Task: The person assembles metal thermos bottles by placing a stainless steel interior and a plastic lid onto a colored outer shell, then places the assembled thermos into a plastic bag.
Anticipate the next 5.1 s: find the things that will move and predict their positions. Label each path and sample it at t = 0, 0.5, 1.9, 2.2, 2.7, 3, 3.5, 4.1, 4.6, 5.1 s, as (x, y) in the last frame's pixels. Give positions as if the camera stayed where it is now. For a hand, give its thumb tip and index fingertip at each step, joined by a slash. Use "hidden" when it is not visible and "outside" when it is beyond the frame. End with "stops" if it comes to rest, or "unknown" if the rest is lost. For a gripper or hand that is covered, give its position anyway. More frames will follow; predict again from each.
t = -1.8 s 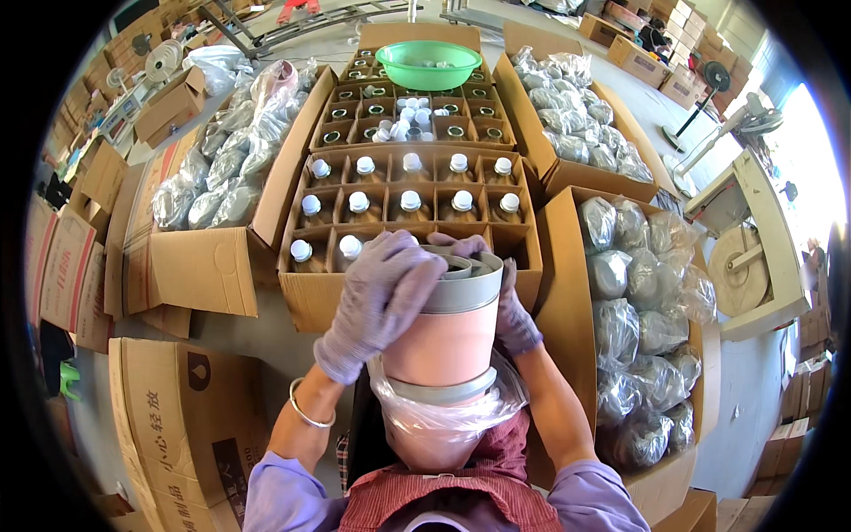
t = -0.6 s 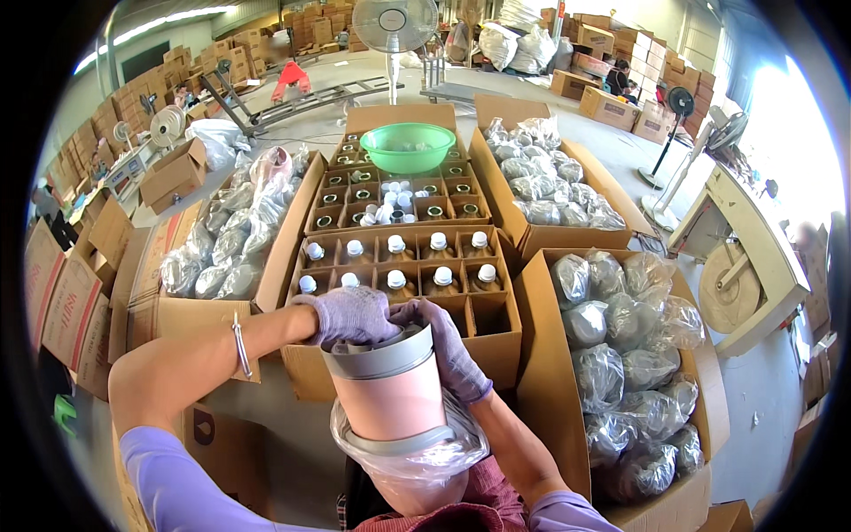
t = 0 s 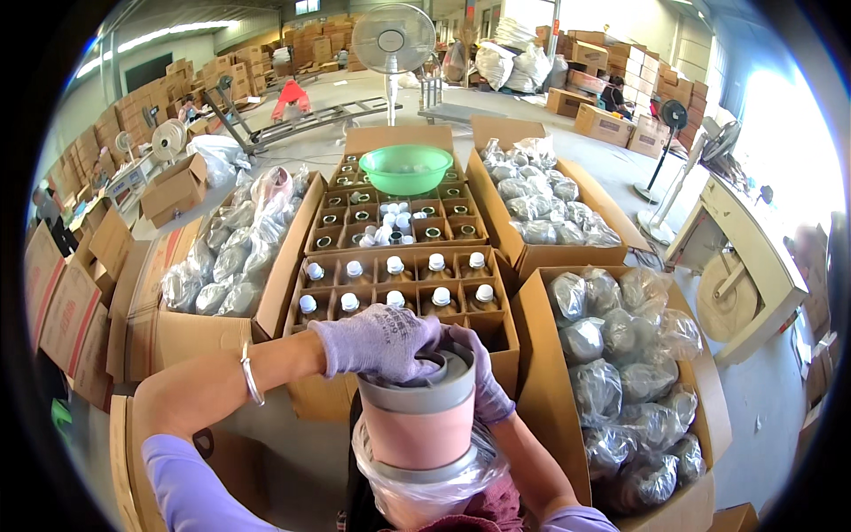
pink thermos shell: (420, 446) (424, 420) (451, 451) (459, 434) (468, 450) (456, 435) (431, 432) (417, 441) (412, 441) (393, 426)
grey screw-on cap: (423, 379) (423, 346) (479, 387) (484, 359) (498, 377) (485, 353) (446, 344) (426, 380) (427, 361) (348, 305)
clear plastic bag: (428, 489) (428, 489) (429, 505) (425, 494) (441, 500) (435, 490) (409, 488) (409, 488) (409, 485) (393, 426)
left hand: (434, 374)/(421, 353) (370, 292)/(405, 306) (437, 477)/(425, 412) (474, 487)/(429, 414) (473, 489)/(431, 415) (455, 458)/(424, 394) (352, 408)/(357, 377) (409, 384)/(409, 379) (404, 351)/(424, 355) (307, 326)/(316, 322)
right hand: (455, 325)/(428, 338) (448, 316)/(438, 316) (489, 429)/(482, 371) (482, 383)/(495, 353) (504, 410)/(508, 377) (478, 339)/(488, 342) (507, 295)/(468, 316) (468, 327)/(429, 356) (479, 442)/(488, 423) (527, 346)/(528, 327)

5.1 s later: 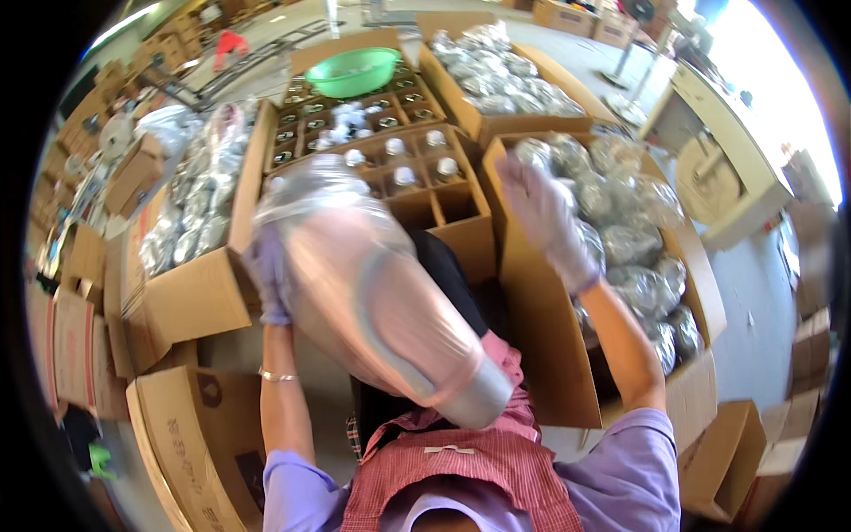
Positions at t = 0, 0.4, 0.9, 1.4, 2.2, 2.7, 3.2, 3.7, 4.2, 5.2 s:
pink thermos shell: (379, 306) (576, 300) (674, 377) (628, 386) (614, 373) (613, 383) (613, 383) (613, 383) hidden hidden
grey screw-on cap: (316, 197) (471, 230) hidden hidden hidden hidden hidden hidden hidden hidden
clear plastic bag: (379, 306) (581, 300) (672, 376) (631, 384) (615, 372) (613, 383) (613, 383) (613, 383) hidden hidden
pink thermos shell: hidden hidden (624, 313) (624, 313) (572, 317) (611, 179) (417, 291) (409, 297) (420, 288) (406, 277)
grey screw-on cap: hidden hidden hidden hidden hidden hidden hidden (386, 219) (410, 214) (400, 205)
clear plastic bag: hidden hidden (624, 313) (624, 313) (573, 317) (613, 179) (407, 260) (420, 365) (426, 340) (426, 340)
left hand: (280, 226)/(289, 222) (457, 241)/(471, 231) (588, 316)/(587, 319) (630, 424)/(665, 388) (585, 409)/(596, 383) (465, 192)/(489, 184) (380, 250)/(372, 209) (297, 188)/(331, 181) (361, 207)/(372, 196) (359, 217)/(350, 166)
right hand: (493, 195)/(492, 176) (580, 385)/(582, 372) (689, 408)/(692, 396) (641, 394)/(634, 381) (583, 346)/(581, 343) (633, 280)/(641, 253) (456, 276)/(483, 160) (502, 358)/(480, 349) (444, 190)/(431, 207) (461, 193)/(427, 161)

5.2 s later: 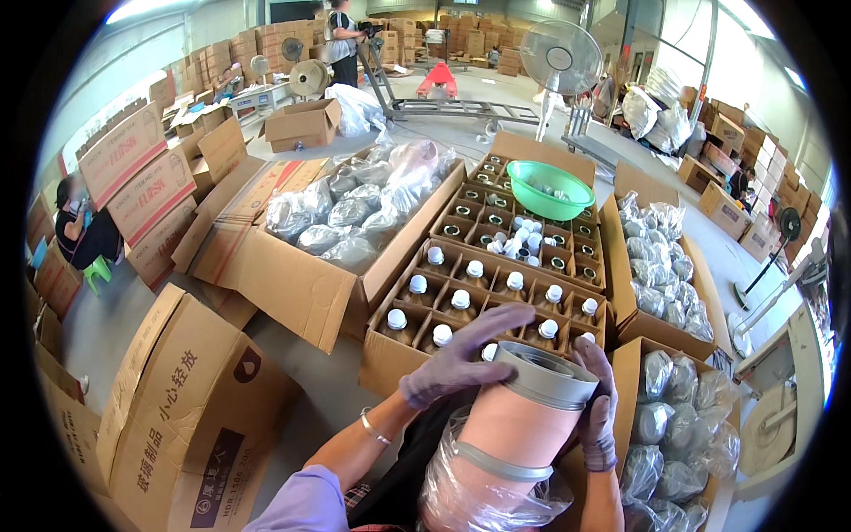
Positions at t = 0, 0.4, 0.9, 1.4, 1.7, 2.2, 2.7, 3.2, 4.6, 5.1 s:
grey screw-on cap: (545, 372) (528, 317) (542, 331) (543, 326) (522, 300) (458, 280) (421, 370) (453, 300) (567, 297) (524, 383)
shiny silver thermos liner: (586, 342) (586, 342) (586, 342) (582, 342) (610, 320) (545, 297) (531, 368) (517, 385) (537, 393) hidden
left hand: (514, 372)/(531, 315) (534, 285)/(521, 287) (558, 357)/(563, 327) (516, 325)/(535, 316) (537, 320)/(570, 325) (519, 317)/(546, 307) (477, 402)/(485, 346) (438, 319)/(427, 291) (566, 348)/(578, 306) (492, 351)/(513, 367)
right hand: (607, 404)/(588, 344) (541, 351)/(542, 310) (563, 333)/(531, 330) (572, 345)/(582, 333) (609, 325)/(623, 307) (586, 357)/(591, 310) (555, 397)/(543, 338) (520, 408)/(505, 373) (563, 316)/(556, 285) (575, 395)/(554, 373)

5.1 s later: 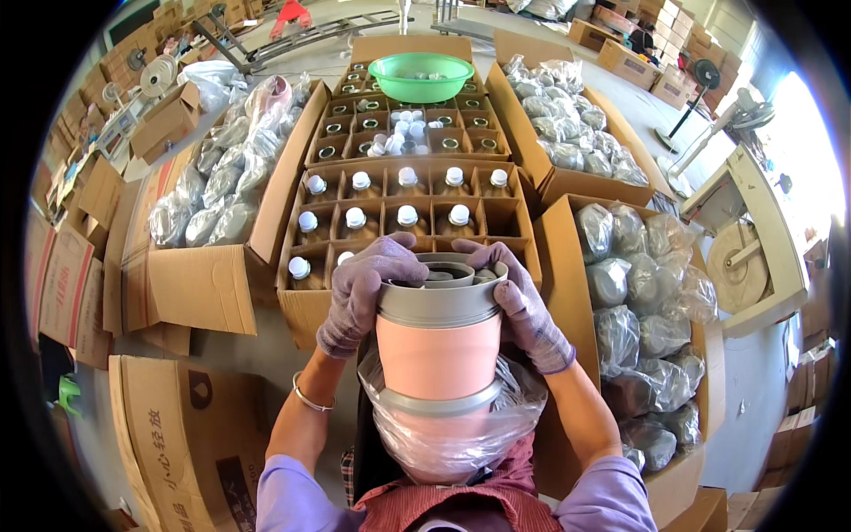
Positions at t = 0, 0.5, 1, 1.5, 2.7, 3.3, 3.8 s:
pink thermos shell: (439, 366) (435, 369) (483, 388) (488, 417) (480, 392) (459, 372) (441, 396)
grey screw-on cap: (441, 289) (439, 292) (521, 323) (547, 361) (522, 331) (484, 290) hidden
clear plastic bag: (448, 428) (448, 428) (457, 466) (454, 512) (437, 481) (430, 465) (456, 410)
left hand: (379, 271)/(419, 277) (414, 291)/(419, 278) (434, 401)/(437, 352) (457, 448)/(462, 380) (423, 395)/(434, 361) (389, 413)/(403, 394) (422, 321)/(402, 276)
right hand: (502, 288)/(473, 266) (501, 285)/(456, 268) (544, 366)/(533, 301) (569, 421)/(550, 345) (537, 340)/(516, 323) (536, 334)/(510, 276) (511, 252)/(487, 236)

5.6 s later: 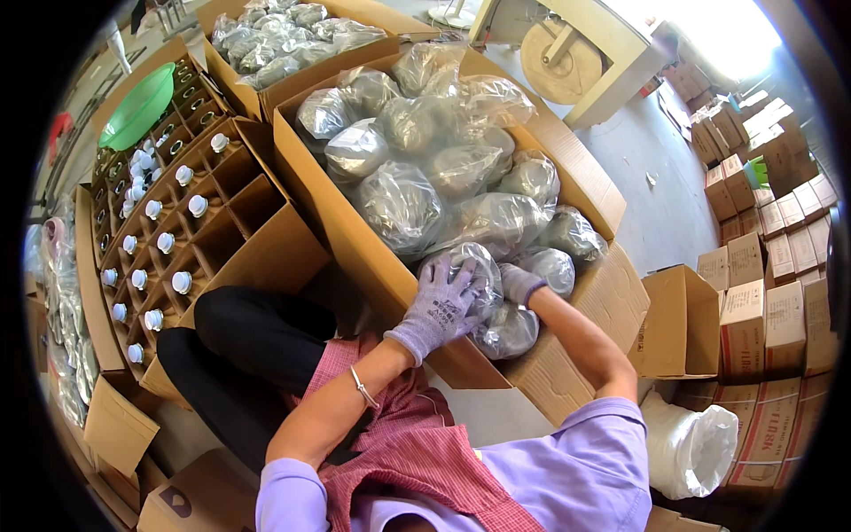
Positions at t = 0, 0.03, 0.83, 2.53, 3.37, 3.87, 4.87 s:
pink thermos shell: (495, 222) (495, 222) (516, 214) (208, 461) (204, 402) (228, 420) (282, 352)
grey screw-on cap: hidden hidden hidden (154, 494) (142, 405) (155, 419) (235, 285)
clear plastic bag: (495, 222) (495, 222) (516, 214) (193, 456) (208, 405) (256, 428) (290, 403)
left hand: (478, 318)/(480, 280) (478, 319)/(479, 281) (464, 331)/(465, 293) (116, 447)/(109, 439) (106, 370)/(101, 401) (112, 432)/(133, 441) (77, 327)/(113, 295)
right hand: (484, 285)/(475, 282) (490, 280)/(484, 278) (460, 236)/(462, 223) (251, 446)/(220, 431) (241, 438)/(199, 388) (295, 445)/(272, 436) (312, 367)/(283, 326)

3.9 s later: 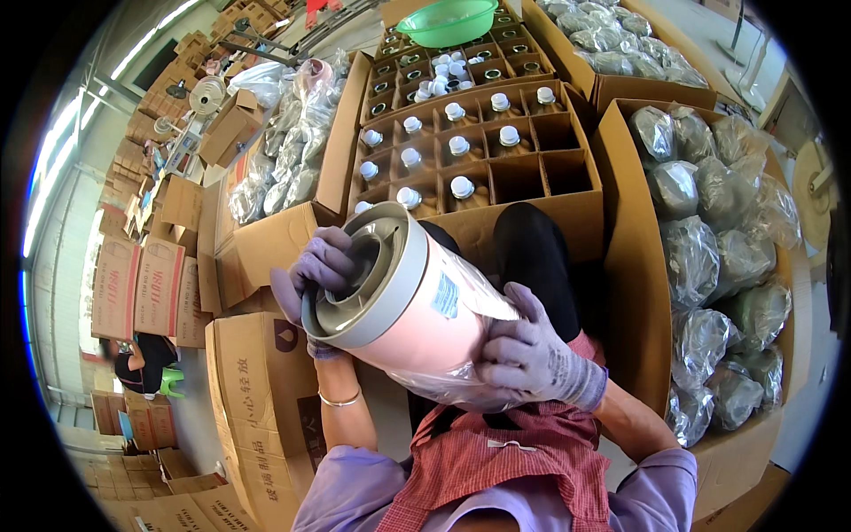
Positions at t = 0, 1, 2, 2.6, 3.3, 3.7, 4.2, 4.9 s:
pink thermos shell: (439, 326) (515, 307) (461, 263) stops
grey screw-on cap: (366, 275) (526, 226) (456, 173) (460, 130) (453, 102) (485, 127) (441, 113) (370, 174)
clear plastic bag: (465, 352) (498, 352) (487, 308) stops
shiny silver thermos liner: (545, 100) (545, 100) (545, 100) (545, 100) (545, 100) (557, 112) (514, 68) (463, 117)
left hand: (304, 253)/(320, 274) (362, 149)/(424, 153) (370, 201)/(379, 155) (427, 112)/(430, 105) (470, 117)/(441, 103) (456, 134)/(476, 119) (471, 115)/(493, 107) (405, 169)/(422, 152)
right hand: (490, 391)/(483, 371) (544, 339)/(541, 289) (525, 150)/(513, 136) (494, 103)/(489, 81) (497, 98)/(481, 124) (540, 121)/(541, 105) (504, 76)/(503, 56) (467, 120)/(493, 41)

